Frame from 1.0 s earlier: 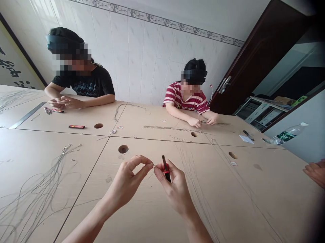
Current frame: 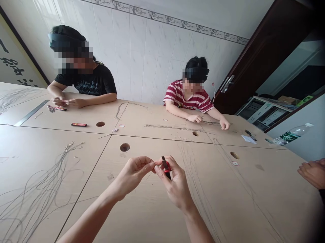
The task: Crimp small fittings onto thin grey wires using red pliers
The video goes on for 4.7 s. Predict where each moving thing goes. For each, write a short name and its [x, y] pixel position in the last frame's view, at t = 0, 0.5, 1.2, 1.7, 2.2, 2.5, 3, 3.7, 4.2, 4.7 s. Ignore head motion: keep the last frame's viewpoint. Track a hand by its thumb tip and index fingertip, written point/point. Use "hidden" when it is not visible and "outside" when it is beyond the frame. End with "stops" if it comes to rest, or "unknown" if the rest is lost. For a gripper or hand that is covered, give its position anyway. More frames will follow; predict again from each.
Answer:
thin grey wire with small fitting: [155, 165] [154, 167] [155, 167] [153, 167] [154, 169] [153, 173] [156, 169] [154, 167] [153, 167] [158, 165]
left hand: [157, 163]/[158, 171] [156, 165]/[157, 174] [156, 164]/[152, 180] [153, 165]/[149, 174] [155, 166]/[150, 174] [154, 167]/[149, 174] [155, 168]/[151, 174] [154, 166]/[151, 174] [153, 165]/[150, 174] [151, 162]/[151, 167]
right hand: [157, 167]/[154, 165] [157, 169]/[156, 171] [157, 168]/[159, 171] [156, 169]/[156, 169] [155, 170]/[157, 168] [156, 168]/[158, 167] [156, 169]/[158, 168] [155, 169]/[157, 169] [155, 169]/[156, 168] [160, 167]/[160, 166]

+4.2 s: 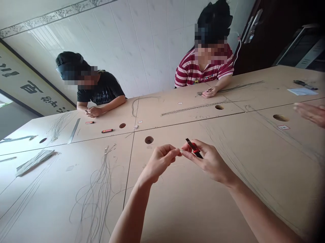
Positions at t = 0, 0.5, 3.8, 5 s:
red-handled pliers: [194, 149] [199, 146] [194, 147] [188, 135]
thin grey wire with small fitting: [180, 151] [185, 148] [183, 149] [179, 136]
left hand: [180, 149]/[180, 157] [177, 146]/[179, 151] unknown
right hand: [183, 152]/[184, 151] [188, 149]/[188, 149] [184, 150]/[186, 151] [179, 137]/[180, 140]

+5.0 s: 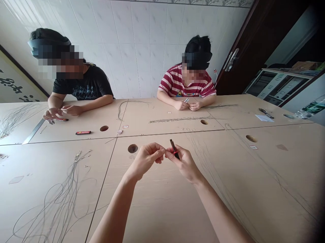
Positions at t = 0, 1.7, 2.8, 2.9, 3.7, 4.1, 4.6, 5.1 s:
red-handled pliers: [175, 151] [186, 153] [213, 152] [212, 155] [191, 161] [188, 164] [186, 159] [181, 159]
thin grey wire with small fitting: [166, 151] [174, 151] [198, 151] [197, 153] [161, 152] [164, 157] [173, 155] [170, 156]
left hand: [165, 149]/[165, 155] [176, 178]/[179, 183] outside/[102, 205] outside/[102, 205] [128, 135]/[130, 135] [149, 132]/[162, 132] [170, 153]/[168, 160] [170, 155]/[167, 160]
right hand: [165, 152]/[166, 155] [176, 152]/[179, 155] [203, 151]/[205, 154] [201, 153]/[203, 156] [183, 157]/[184, 164] [180, 162]/[180, 166] [178, 157]/[179, 160] [174, 158]/[177, 162]

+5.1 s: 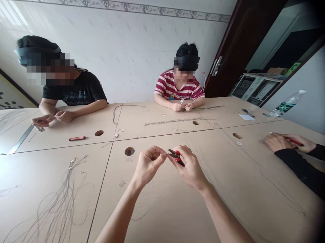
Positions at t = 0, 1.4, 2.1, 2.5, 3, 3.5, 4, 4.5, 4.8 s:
red-handled pliers: [177, 157] [180, 161] [179, 161] [180, 162] [182, 163] [183, 169] [186, 173] [191, 169] [192, 167]
thin grey wire with small fitting: [167, 154] [151, 182] [151, 183] [152, 184] [158, 167] [163, 174] [166, 177] [165, 171] [175, 173]
left hand: [167, 153]/[165, 158] [162, 159]/[159, 163] [162, 162]/[160, 166] [166, 165]/[165, 168] [150, 143]/[159, 148] [158, 146]/[148, 158] [162, 151]/[151, 161] [158, 148]/[162, 156] [176, 162]/[177, 180]
right hand: [171, 156]/[173, 159] [179, 159]/[175, 159] [178, 157]/[176, 161] [182, 157]/[179, 161] [187, 159]/[183, 163] [189, 162]/[185, 167] [193, 165]/[190, 172] [198, 161]/[193, 167] [196, 158]/[196, 165]

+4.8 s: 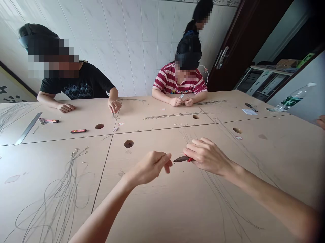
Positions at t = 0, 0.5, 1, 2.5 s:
red-handled pliers: [186, 158] [186, 163] [186, 165] [197, 153]
left hand: [170, 153]/[171, 169] [170, 161]/[159, 168] [170, 164]/[160, 171] [172, 157]/[169, 162]

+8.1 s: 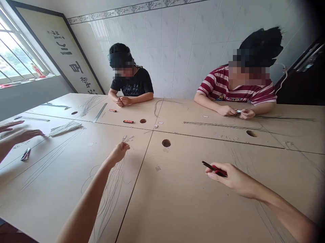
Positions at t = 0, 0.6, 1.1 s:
red-handled pliers: [216, 170] [152, 167] hidden
left hand: [130, 146]/[129, 149] [143, 156]/[141, 155] [145, 168]/[146, 166]
right hand: [206, 173]/[209, 178] [143, 156]/[143, 161] unknown

